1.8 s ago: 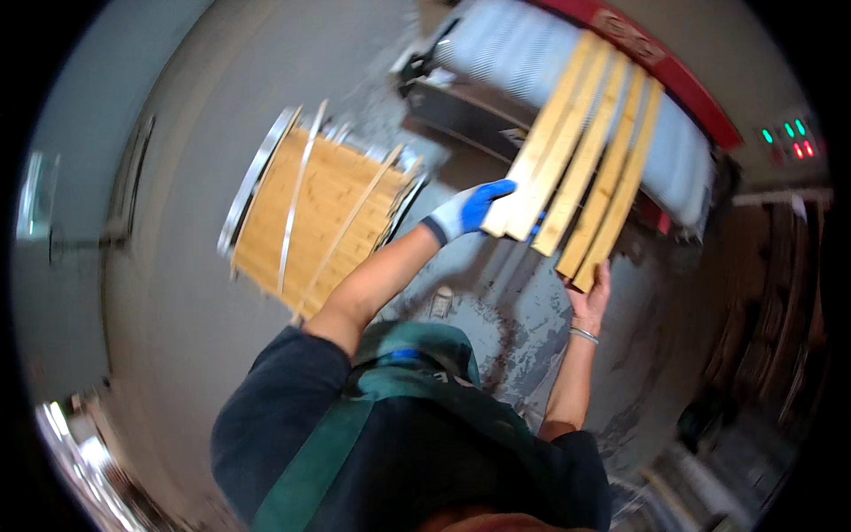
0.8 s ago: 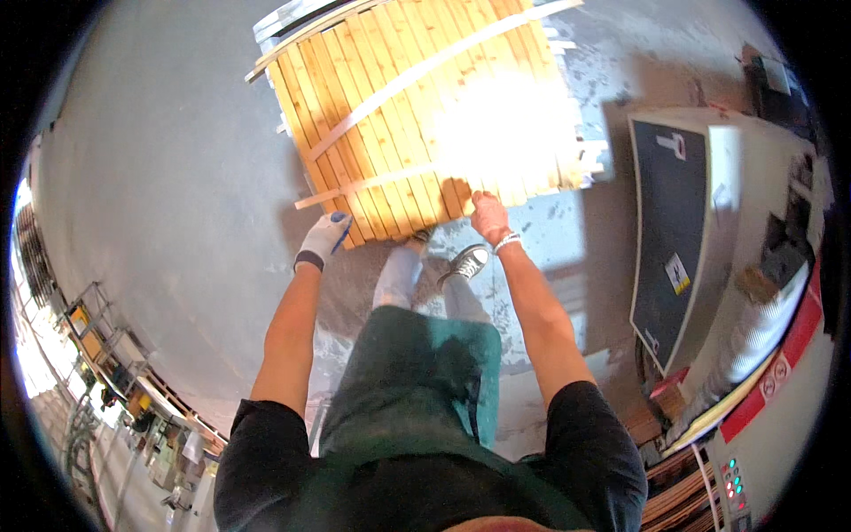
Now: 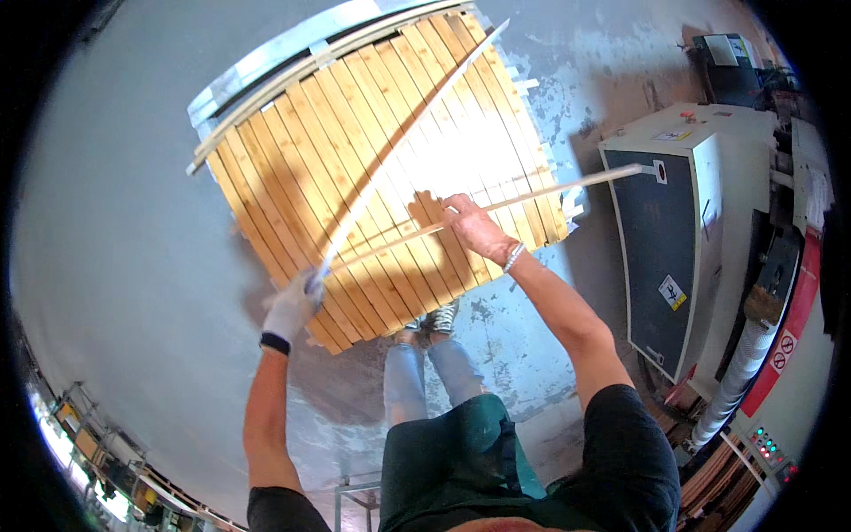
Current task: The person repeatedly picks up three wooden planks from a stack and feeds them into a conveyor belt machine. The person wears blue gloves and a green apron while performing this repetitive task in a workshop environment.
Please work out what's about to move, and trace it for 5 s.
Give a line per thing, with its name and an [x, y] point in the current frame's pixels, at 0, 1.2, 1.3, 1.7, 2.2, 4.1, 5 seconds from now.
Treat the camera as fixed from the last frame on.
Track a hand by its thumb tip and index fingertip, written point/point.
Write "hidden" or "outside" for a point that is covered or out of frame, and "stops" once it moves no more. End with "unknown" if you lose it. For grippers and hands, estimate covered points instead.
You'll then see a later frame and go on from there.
thin wooden spacer strip: [395, 144] [363, 14] [336, 11] [322, 44] stops
thin wooden spacer strip: [479, 211] [362, 31] [347, 44] stops
bunch of wooden planks: [516, 126] [516, 126] [516, 126] [516, 126] [508, 127] [686, 418] [701, 411]
left hand: [315, 295]/[311, 281] [147, 196]/[140, 159] [139, 167]/[129, 132] [311, 307]/[298, 286] [385, 393]/[368, 380] [629, 482]/[637, 468] [639, 495]/[643, 484]
right hand: [456, 224]/[447, 217] [489, 312]/[495, 289] [486, 315]/[492, 293] [488, 354]/[482, 347] [564, 230]/[558, 237] [612, 509]/[612, 498] [642, 483]/[636, 476]

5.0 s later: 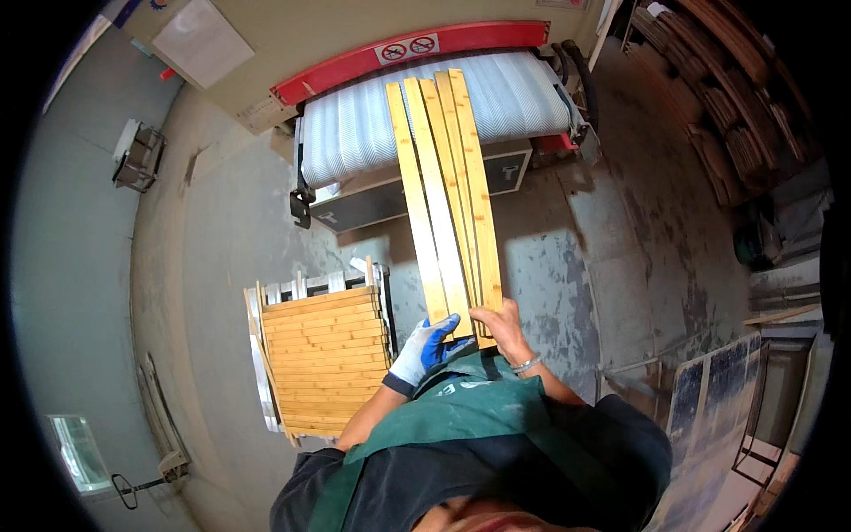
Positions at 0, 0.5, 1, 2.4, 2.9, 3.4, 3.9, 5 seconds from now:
bunch of wooden planks: [447, 206] [450, 194] [448, 173] [423, 89] stops
bunch of wooden planks: [316, 302] [316, 302] [316, 302] [297, 301] [290, 302] [308, 320] [350, 266] [438, 234]
left hand: [457, 328]/[462, 315] [444, 323]/[449, 302] [423, 272]/[440, 268] [357, 417]/[366, 409] [379, 406]/[384, 401] [365, 326]/[380, 316] [401, 285]/[413, 286] [440, 359]/[431, 331]
right hand: [473, 310]/[475, 309] [482, 297]/[482, 289] [491, 259]/[487, 248] [355, 296]/[364, 284] [347, 303]/[359, 294] [412, 347]/[430, 329] [478, 375]/[484, 334] [469, 331]/[470, 324]

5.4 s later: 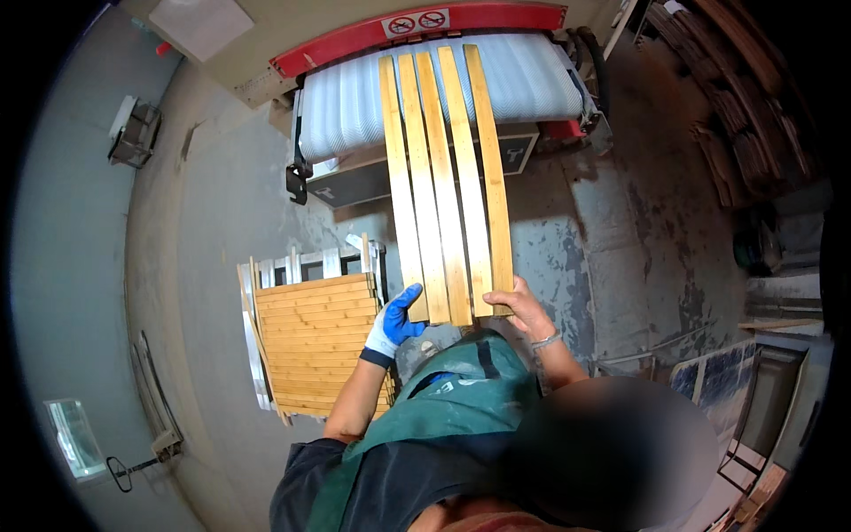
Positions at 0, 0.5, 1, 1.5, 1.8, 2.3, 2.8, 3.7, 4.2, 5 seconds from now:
bunch of wooden planks: [447, 184] [449, 157] [451, 146] [426, 58] stops
bunch of wooden planks: [311, 285] [311, 285] [311, 285] [311, 285] [311, 285] [304, 287] [322, 297] [452, 224] [450, 226] [452, 190]
left hand: [427, 322]/[428, 286] [429, 294]/[424, 248] [416, 221]/[434, 215] [393, 268]/[414, 259] [354, 388]/[362, 380] [390, 411]/[398, 408] [356, 314]/[373, 305] [459, 290]/[465, 282] [434, 331]/[438, 332] [430, 324]/[429, 286]
right hand: [486, 295]/[483, 277] [501, 255]/[490, 238] [515, 211]/[496, 202] [486, 252]/[478, 263] [368, 279]/[379, 276] [344, 285]/[358, 277] [384, 328]/[402, 317] [484, 375]/[483, 352] [472, 343]/[473, 337] [488, 299]/[486, 284]

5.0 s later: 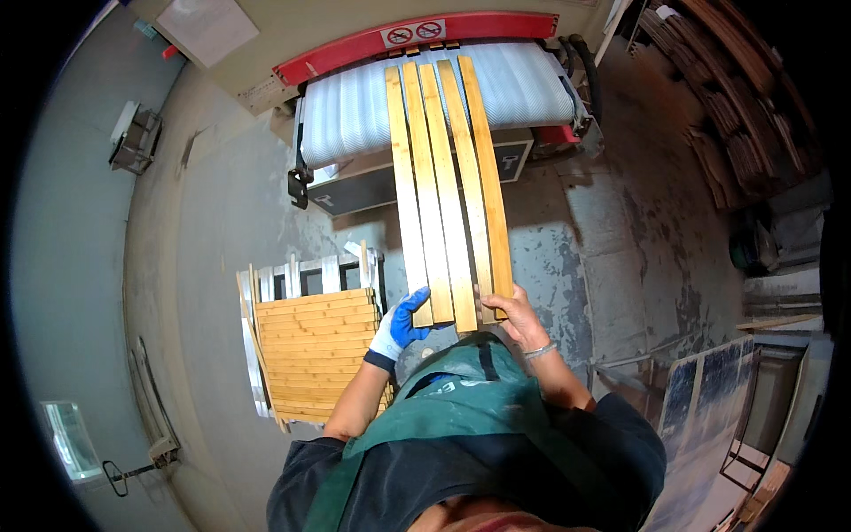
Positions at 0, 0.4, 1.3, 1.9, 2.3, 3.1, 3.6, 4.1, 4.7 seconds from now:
bunch of wooden planks: [449, 193] [449, 170] [446, 146] [421, 93] stops
bunch of wooden planks: [311, 298] [311, 298] [311, 298] [311, 298] [303, 301] [341, 303] [395, 239] [441, 243] [447, 217]
left hand: [429, 324]/[427, 289] [431, 307]/[427, 265] [396, 221]/[426, 210] [361, 385]/[372, 375] [384, 425]/[394, 417] [380, 318]/[396, 311] [430, 283]/[441, 283] [453, 363]/[457, 337] [430, 333]/[432, 311]
right hand: [485, 298]/[483, 284] [493, 267]/[487, 258] [545, 196]/[508, 196] [376, 289]/[387, 292] [343, 302]/[357, 291] [426, 354]/[443, 329] [479, 375]/[487, 338] [461, 362]/[462, 352] [479, 317]/[478, 305]

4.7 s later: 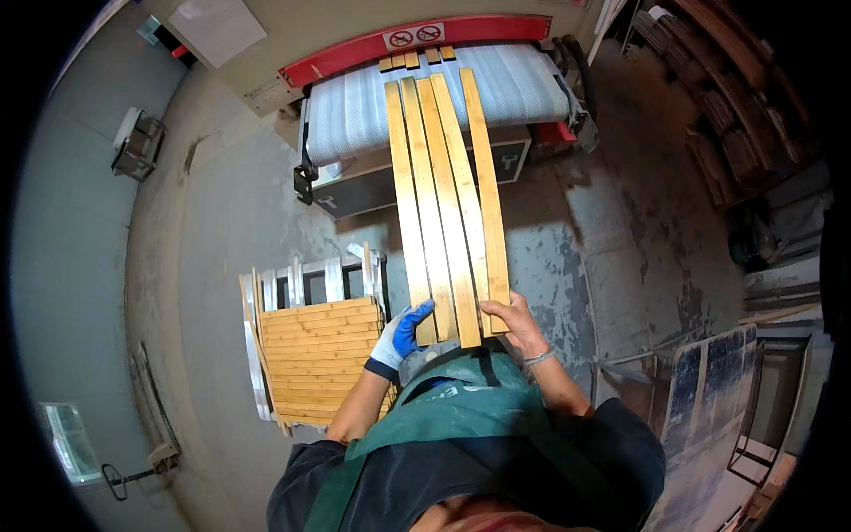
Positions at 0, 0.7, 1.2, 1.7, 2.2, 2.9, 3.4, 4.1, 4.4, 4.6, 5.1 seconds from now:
bunch of wooden planks: [448, 206] [446, 166] [443, 152] [447, 145] [419, 71] stops
bunch of wooden planks: [316, 307] [316, 307] [316, 307] [316, 307] [316, 307] [307, 310] [322, 306] [384, 212] [448, 225] [446, 224] [448, 208]
left hand: [433, 321]/[435, 301] [419, 264]/[431, 259] [411, 237]/[423, 231] [415, 207]/[426, 205] [389, 290]/[405, 278] [390, 431]/[397, 423] [383, 350]/[386, 341] [435, 264]/[443, 264] [461, 314]/[467, 300] [452, 347]/[462, 322] [445, 305]/[443, 321]
right hand: [482, 303]/[480, 293] [489, 259]/[482, 248] [488, 231]/[483, 225] [503, 192]/[491, 191] [486, 251]/[479, 262] [348, 309]/[362, 299] [398, 334]/[414, 323] [483, 355]/[487, 316] [475, 356]/[475, 345] [465, 343]/[468, 333] [470, 311]/[471, 301]

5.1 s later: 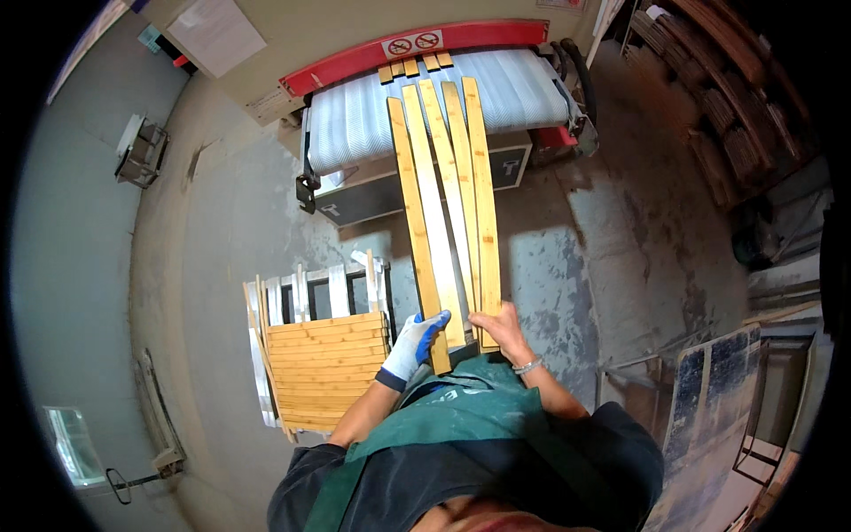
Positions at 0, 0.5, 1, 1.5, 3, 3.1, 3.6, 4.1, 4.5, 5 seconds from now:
bunch of wooden planks: [448, 217] [449, 186] [445, 162] [437, 153] hidden hidden [417, 81] stops
bunch of wooden planks: [323, 323] [323, 323] [323, 323] [323, 323] [314, 326] [308, 326] [308, 327] [349, 227] [450, 217] [453, 209]
left hand: [447, 312]/[445, 329] [419, 282]/[432, 276] [409, 250]/[423, 246] [396, 219]/[406, 213] [386, 431]/[397, 423] [385, 427]/[395, 418] [380, 340]/[391, 333] [422, 290]/[432, 288] [471, 321]/[475, 308] [453, 315]/[454, 318]
right hand: [473, 318]/[473, 308] [485, 280]/[478, 269] [485, 247]/[477, 237] [491, 205]/[479, 208] [356, 326]/[370, 309] [353, 327]/[367, 315] [407, 357]/[420, 343] [457, 364]/[467, 326] [483, 344]/[488, 335] [487, 312]/[488, 310]

